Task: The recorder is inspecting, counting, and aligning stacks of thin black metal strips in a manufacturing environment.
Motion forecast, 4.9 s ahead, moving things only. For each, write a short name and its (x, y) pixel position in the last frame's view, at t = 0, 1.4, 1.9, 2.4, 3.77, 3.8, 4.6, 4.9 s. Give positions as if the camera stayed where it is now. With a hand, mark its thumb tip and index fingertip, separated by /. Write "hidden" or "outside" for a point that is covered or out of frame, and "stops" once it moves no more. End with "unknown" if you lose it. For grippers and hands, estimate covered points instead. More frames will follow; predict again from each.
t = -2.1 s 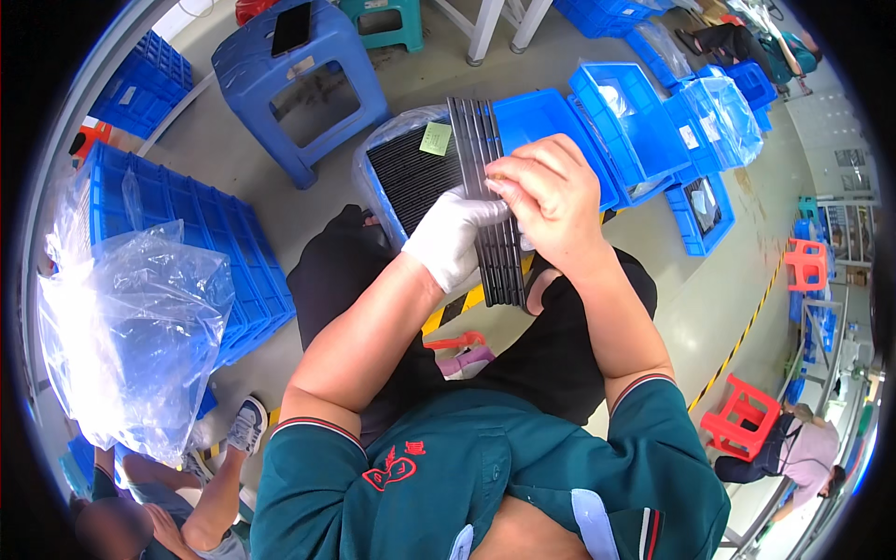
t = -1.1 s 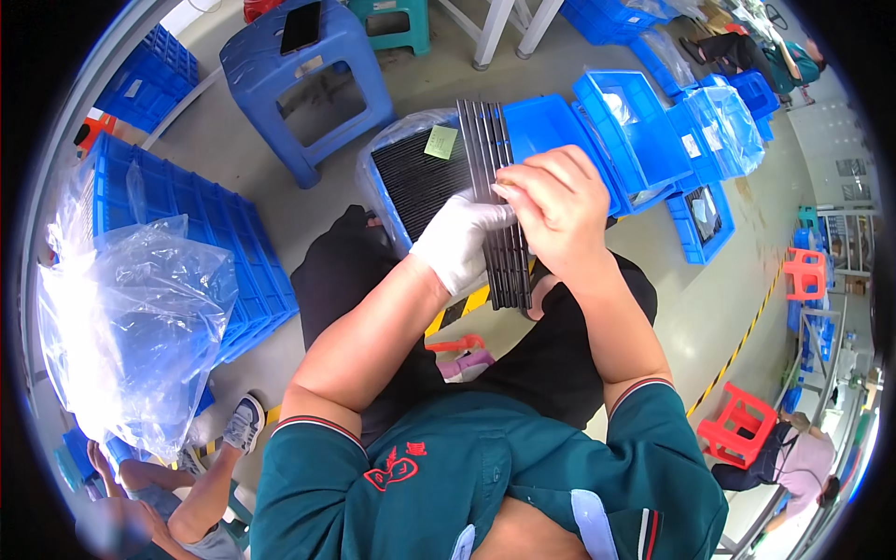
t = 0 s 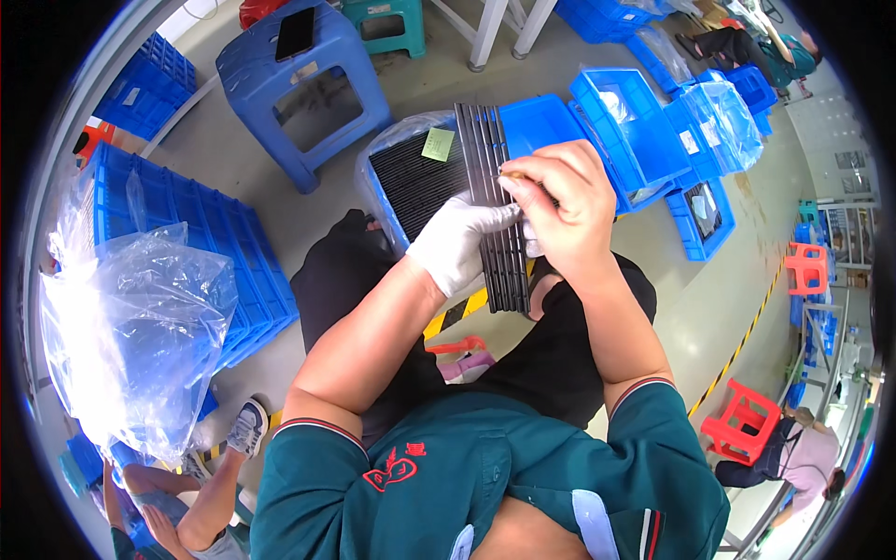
bundle of thin black metal strips: (494, 206) (494, 209) (494, 208) (493, 207) (452, 186) stops
small yellow-handled metal tool: (507, 176) (501, 174) (500, 174) (487, 185) (497, 194) (497, 194) (485, 203) (488, 203)
left hand: (516, 204)/(525, 185) (511, 205)/(526, 187) (512, 204)/(526, 187) (514, 213)/(525, 192) (464, 160)/(475, 155) stops
right hand: (509, 184)/(510, 171) (503, 179)/(503, 166) (504, 178)/(503, 166) (496, 190)/(498, 176) (501, 201)/(509, 192) (501, 201)/(509, 192) (492, 209)/(495, 199) (493, 207)/(497, 198)

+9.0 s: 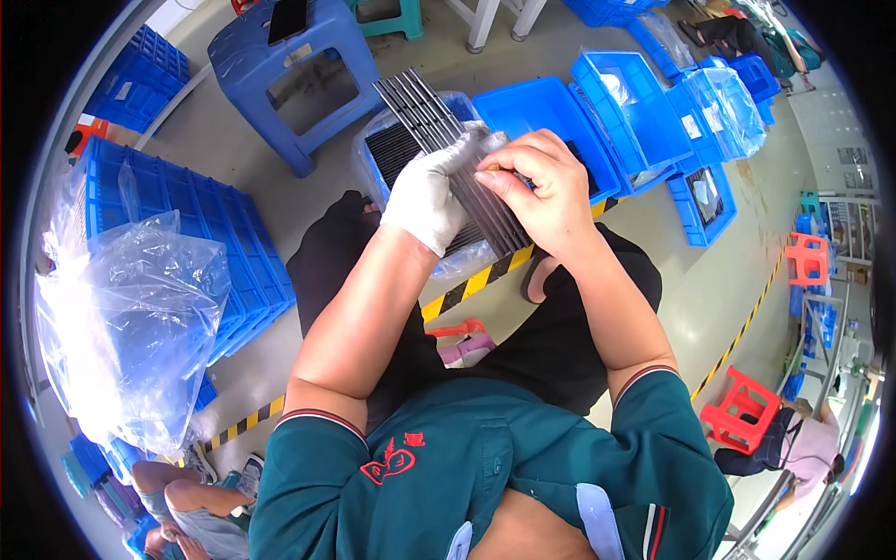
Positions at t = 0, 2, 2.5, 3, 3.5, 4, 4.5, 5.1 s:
bundle of thin black metal strips: (452, 162) (455, 166) (503, 197) (538, 142) (532, 146) (540, 152) stops
small yellow-handled metal tool: (483, 171) (471, 189) (583, 252) (661, 286) (670, 255) (668, 258) (659, 264) (645, 273)
left hand: (466, 133)/(479, 129) (469, 144)/(486, 141) (517, 198)/(519, 200) (549, 153)/(544, 152) (535, 143)/(532, 140) (547, 155)/(546, 141) (559, 170)/(554, 157) (442, 225)/(435, 208)
right hand: (486, 179)/(490, 166) (472, 199)/(480, 190) (582, 256)/(597, 248) (653, 297)/(668, 275) (670, 259)/(673, 252) (667, 265)/(672, 251) (669, 272)/(671, 260) (637, 282)/(647, 262)

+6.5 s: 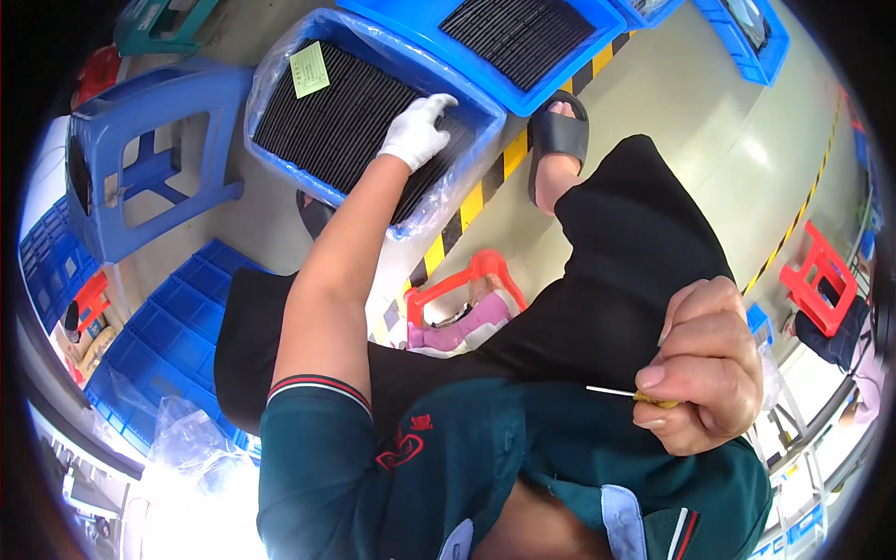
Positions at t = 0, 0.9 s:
small yellow-handled metal tool: (634, 396) (590, 359)
bundle of thin black metal strips: (428, 165) (382, 149)
left hand: (444, 128)/(449, 107) (379, 126)/(399, 125)
right hand: (621, 421)/(646, 375) (583, 359)/(602, 350)

